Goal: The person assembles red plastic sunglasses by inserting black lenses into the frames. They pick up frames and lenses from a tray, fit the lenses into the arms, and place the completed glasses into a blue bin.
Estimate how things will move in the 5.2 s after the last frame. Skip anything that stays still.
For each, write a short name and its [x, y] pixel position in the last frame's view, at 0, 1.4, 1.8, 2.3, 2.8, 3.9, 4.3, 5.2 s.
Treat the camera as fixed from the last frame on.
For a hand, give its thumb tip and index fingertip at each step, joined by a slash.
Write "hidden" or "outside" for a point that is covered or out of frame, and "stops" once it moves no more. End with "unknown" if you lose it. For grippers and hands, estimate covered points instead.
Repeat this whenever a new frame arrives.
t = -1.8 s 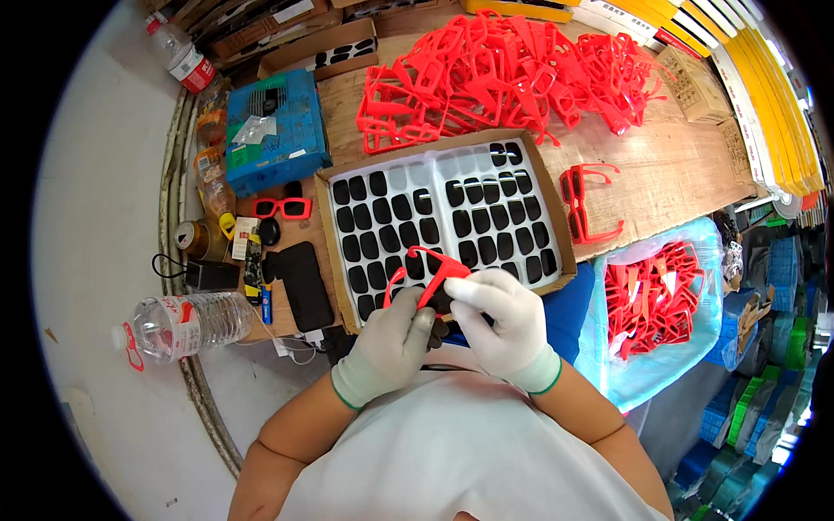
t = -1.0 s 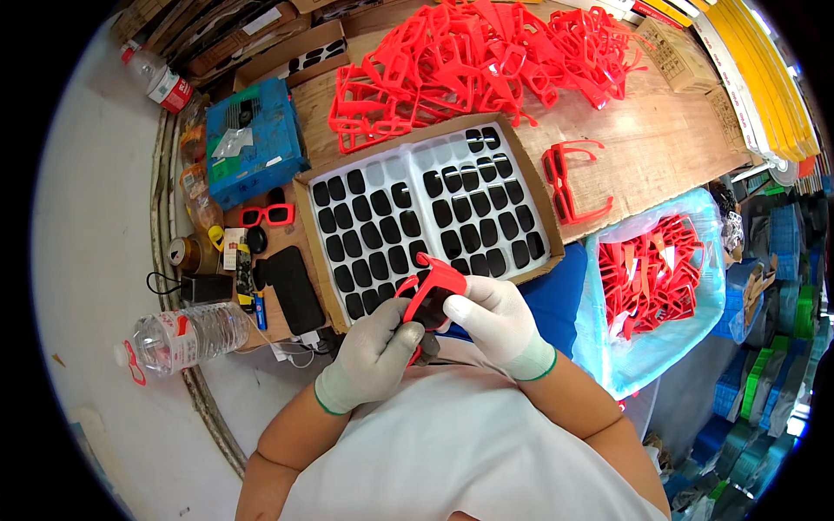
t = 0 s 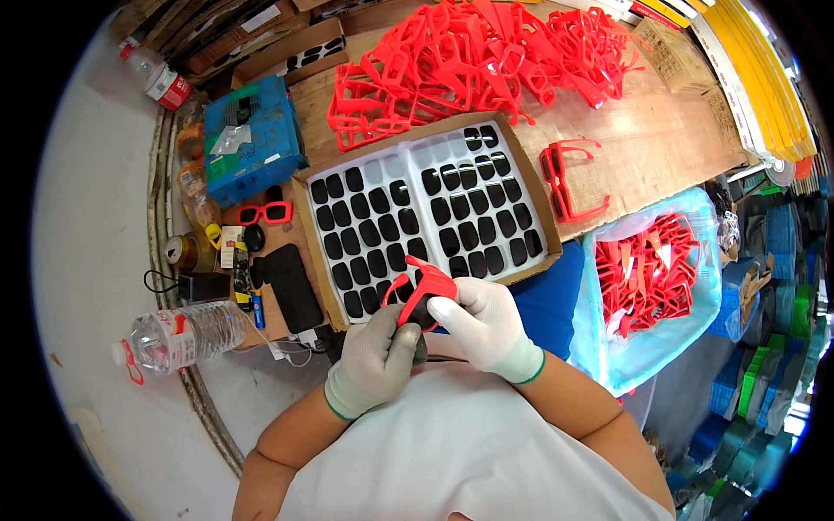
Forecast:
red sunglasses frame: [417, 294] [427, 301] [420, 297] [416, 300] [417, 293] [421, 283] [424, 279] [406, 257]
black lens: [424, 313] [433, 316] [430, 314] [424, 318] [428, 307] [429, 297] hidden hidden
left hand: [409, 327]/[414, 324] [416, 333]/[426, 329] [408, 329]/[417, 328] [410, 331]/[409, 319] [415, 324]/[412, 304] [412, 315]/[412, 285] [405, 311]/[384, 252] [395, 307]/[386, 276]
right hand: [433, 304]/[434, 315] [449, 302]/[427, 304] [450, 309]/[422, 304] [438, 315]/[435, 318] [437, 314]/[436, 314] [435, 308]/[439, 305] [432, 327]/[404, 306] [420, 328]/[400, 300]

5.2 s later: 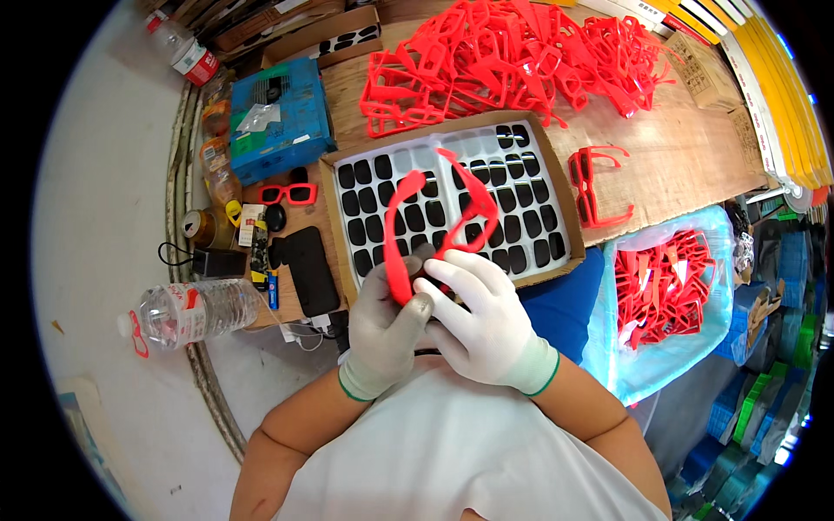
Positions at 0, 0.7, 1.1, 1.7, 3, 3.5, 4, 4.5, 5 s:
red sunglasses frame: [437, 247] [475, 287] [475, 287] [479, 310] [486, 275] [453, 287] [446, 282] [446, 283] [441, 277]
black lens: hidden [440, 285] [438, 287] hidden [484, 318] [465, 341] [462, 333] [466, 337] [462, 327]
black lens: [382, 167] [382, 167] [382, 167] [382, 167] [421, 262] [442, 291] stops
left hand: [420, 297]/[413, 265] [431, 290]/[440, 284] [430, 289]/[439, 284] [465, 308]/[476, 316] [414, 260]/[408, 248] [421, 290]/[431, 276] [427, 289]/[435, 280] stops
right hand: [443, 320]/[427, 290] [472, 304]/[469, 262] [455, 304]/[466, 274] [461, 323]/[446, 307] [491, 298]/[499, 225] [456, 321]/[441, 306] [458, 308]/[440, 307] [459, 301]/[444, 309] [458, 304]/[438, 290]

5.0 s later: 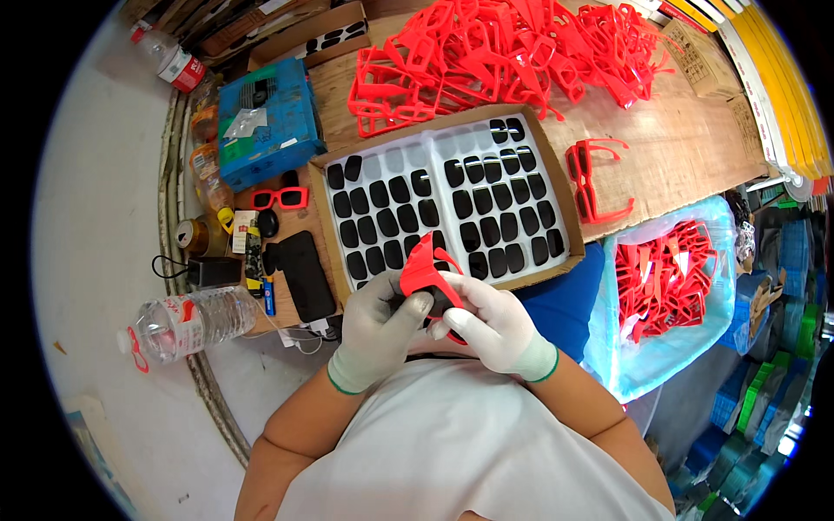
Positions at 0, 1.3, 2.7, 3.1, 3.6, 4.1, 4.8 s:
red sunglasses frame: [435, 283] [434, 297] [434, 286] [430, 283] [389, 325] [441, 280] [586, 183]
black lens: [457, 333] [454, 352] hidden hidden [419, 373] hidden hidden
black lens: [434, 300] [433, 314] [426, 294] [425, 306] [358, 320] [441, 286] hidden
left hand: [424, 294]/[431, 290] [421, 311]/[430, 308] [413, 295]/[420, 288] [417, 304]/[414, 297] [373, 342]/[370, 279] [441, 303]/[426, 252] [355, 108]/[351, 119]
right hand: [453, 310]/[433, 295] [450, 330]/[428, 325] [438, 311]/[447, 319] [435, 319]/[458, 321] [426, 385]/[376, 292] [464, 319]/[444, 273] [573, 190]/[592, 183]

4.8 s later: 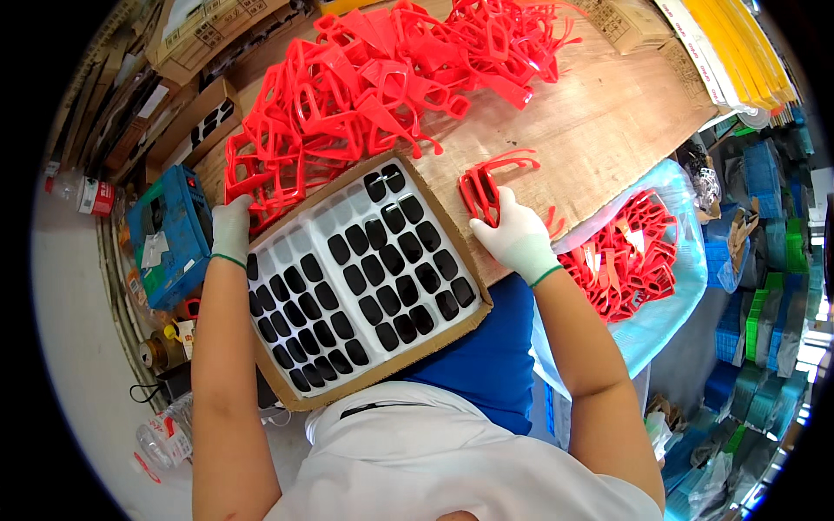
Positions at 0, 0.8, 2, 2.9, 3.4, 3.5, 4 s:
red sunglasses frame: [495, 202] [484, 207] [491, 222] stops
red sunglasses frame: [252, 180] [248, 171] [270, 352] [343, 374] [336, 388] [335, 387] [326, 389]
black lens: [375, 186] [375, 186] [382, 359] [342, 406] [333, 412] [333, 412] [324, 415]
left hand: [245, 193]/[248, 202] [242, 188]/[233, 167] [277, 369]/[278, 333] [341, 406]/[351, 388] [333, 419]/[344, 405] [333, 419]/[343, 405] [325, 422]/[335, 406]
right hand: [476, 221]/[500, 202] [466, 223]/[469, 186] [391, 361]/[384, 340] [361, 390]/[361, 369] [345, 403]/[340, 401] [345, 402]/[341, 402] [338, 401]/[331, 403]

